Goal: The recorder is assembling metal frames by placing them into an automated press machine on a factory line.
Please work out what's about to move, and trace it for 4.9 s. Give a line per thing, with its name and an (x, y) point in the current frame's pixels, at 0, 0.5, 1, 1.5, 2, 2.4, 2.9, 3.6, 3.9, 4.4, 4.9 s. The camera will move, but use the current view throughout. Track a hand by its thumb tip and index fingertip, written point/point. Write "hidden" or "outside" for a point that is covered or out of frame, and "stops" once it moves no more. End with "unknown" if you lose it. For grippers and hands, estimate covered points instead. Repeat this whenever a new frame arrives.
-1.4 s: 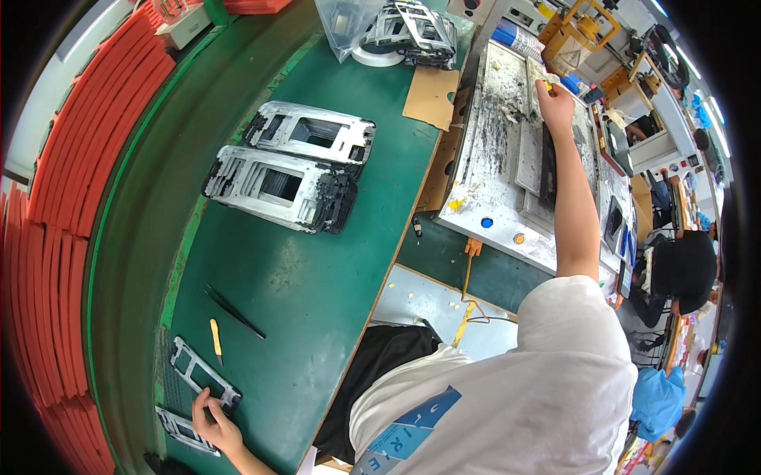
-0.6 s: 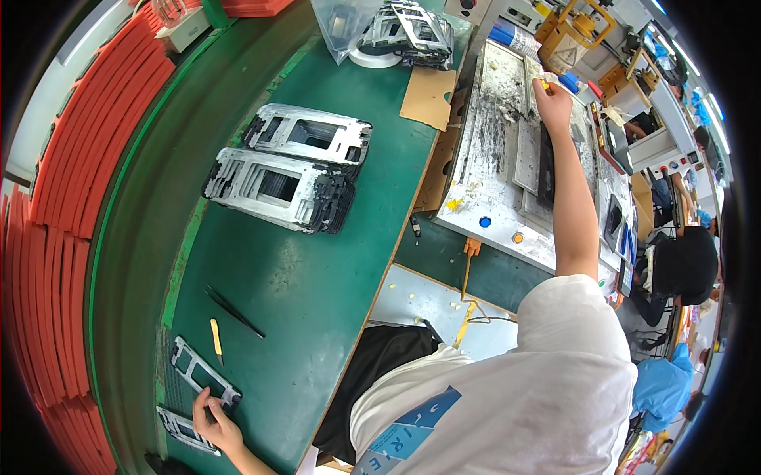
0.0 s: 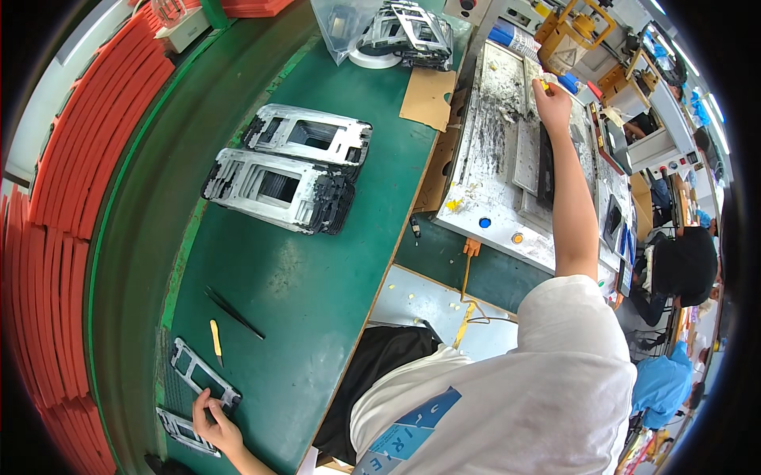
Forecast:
small yellow lighter: (545, 85) (544, 85) (544, 86) (544, 86) (545, 86) (543, 86) (544, 86) (524, 126) (452, 256) (428, 226) (410, 223)
right hand: (533, 79)/(542, 93) (533, 80)/(542, 94) (532, 80)/(542, 94) (533, 80)/(541, 93) (533, 81)/(542, 94) (532, 80)/(541, 94) (532, 80)/(542, 96) (511, 127)/(531, 141) (430, 247)/(436, 274) (411, 207)/(409, 213) (405, 211)/(395, 224)

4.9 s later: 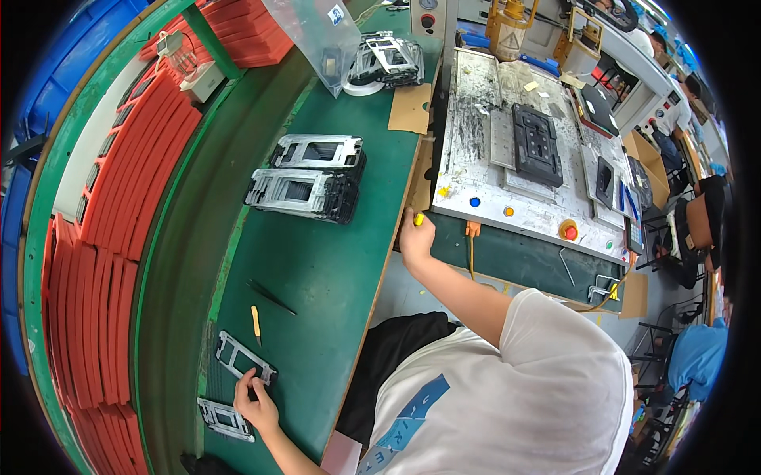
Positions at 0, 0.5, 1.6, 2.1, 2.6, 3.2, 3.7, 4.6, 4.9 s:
small yellow lighter: (419, 218) (492, 222) (483, 214) (458, 198) (443, 248) (450, 306) hidden hidden hidden
long stained cardboard strip: (422, 173) (442, 192) (479, 146) (461, 141) stops
right hand: (413, 208)/(406, 222) (470, 208)/(468, 216) (465, 195)/(459, 196) (445, 184)/(433, 186) (431, 240)/(428, 255) (451, 307)/(450, 307) (446, 330)/(432, 323) (434, 331)/(423, 319) (438, 331)/(426, 326)

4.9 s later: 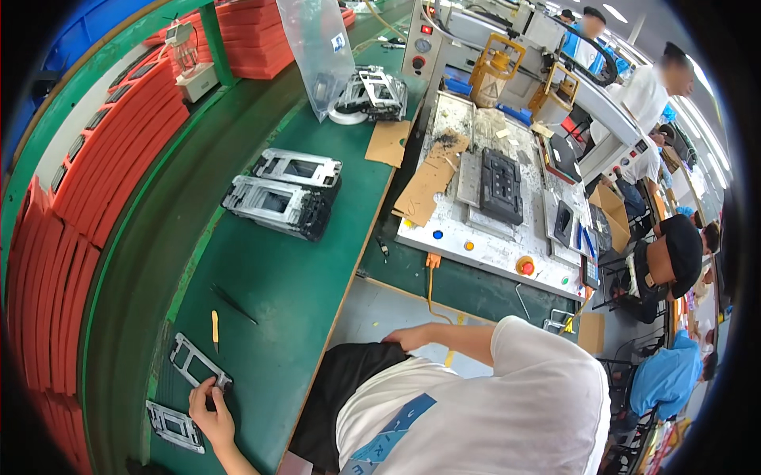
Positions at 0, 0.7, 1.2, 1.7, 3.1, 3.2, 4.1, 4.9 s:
left hand: (214, 391)/(212, 382) (242, 400)/(239, 390) (254, 396)/(252, 387) (315, 412)/(319, 406) (407, 292)/(406, 292) (408, 280)/(406, 276) (420, 216)/(400, 191) (446, 236)/(425, 185)
right hand: (392, 359)/(379, 354) (393, 358)/(388, 353) (409, 357)/(408, 363) (402, 343)/(397, 339) (423, 318)/(421, 306) (434, 301)/(435, 291) (466, 268)/(467, 258) (469, 268)/(470, 255)

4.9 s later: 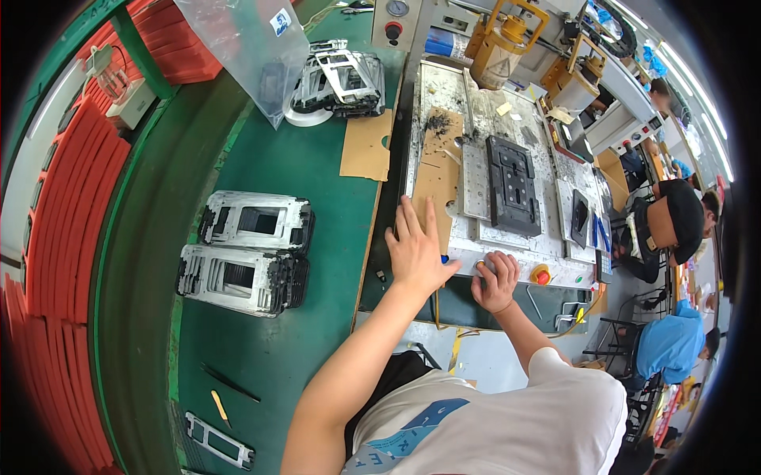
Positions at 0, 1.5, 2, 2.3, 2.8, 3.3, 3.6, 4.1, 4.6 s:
long stained cardboard strip: (438, 176) (455, 180) (448, 178) (449, 178) (447, 178) (448, 177) (447, 177) (449, 164) (438, 159)
left hand: (452, 253)/(422, 196) (461, 251)/(436, 202) (455, 245)/(428, 198) (455, 245)/(428, 197) (453, 244)/(426, 197) (452, 243)/(425, 197) (451, 243)/(425, 197) (455, 241)/(425, 191) (448, 235)/(414, 188)

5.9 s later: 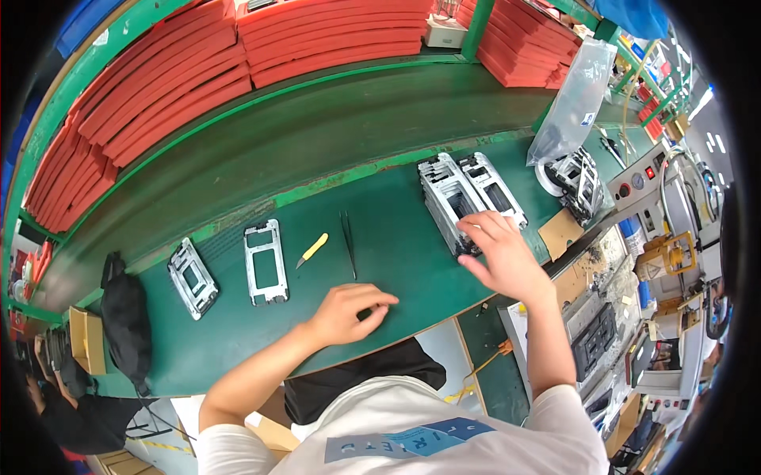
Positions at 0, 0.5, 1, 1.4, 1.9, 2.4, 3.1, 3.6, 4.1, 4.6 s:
silver and black metal frame: (452, 197) (442, 204) (603, 335) (604, 344) (606, 337) stops
black cover plate with window: (640, 354) (640, 354) (640, 354) (640, 354) (640, 354) (613, 370) (607, 331) stops
left hand: (384, 309)/(397, 300) (398, 320)/(404, 314) (379, 324)/(393, 319) (367, 316)/(378, 309) (360, 306)/(368, 297) (363, 309)/(372, 303) (365, 315)/(375, 310) (368, 315)/(379, 312) (371, 318)/(379, 317) (378, 322)/(386, 320)
right hand: (469, 258)/(464, 229) (488, 268)/(481, 225) (582, 346)/(589, 337) (581, 352)/(588, 346) (580, 334)/(594, 328) (610, 364)/(602, 377) (522, 338)/(523, 358) (513, 358)/(516, 360) (477, 380)/(484, 381) (479, 381)/(485, 382)

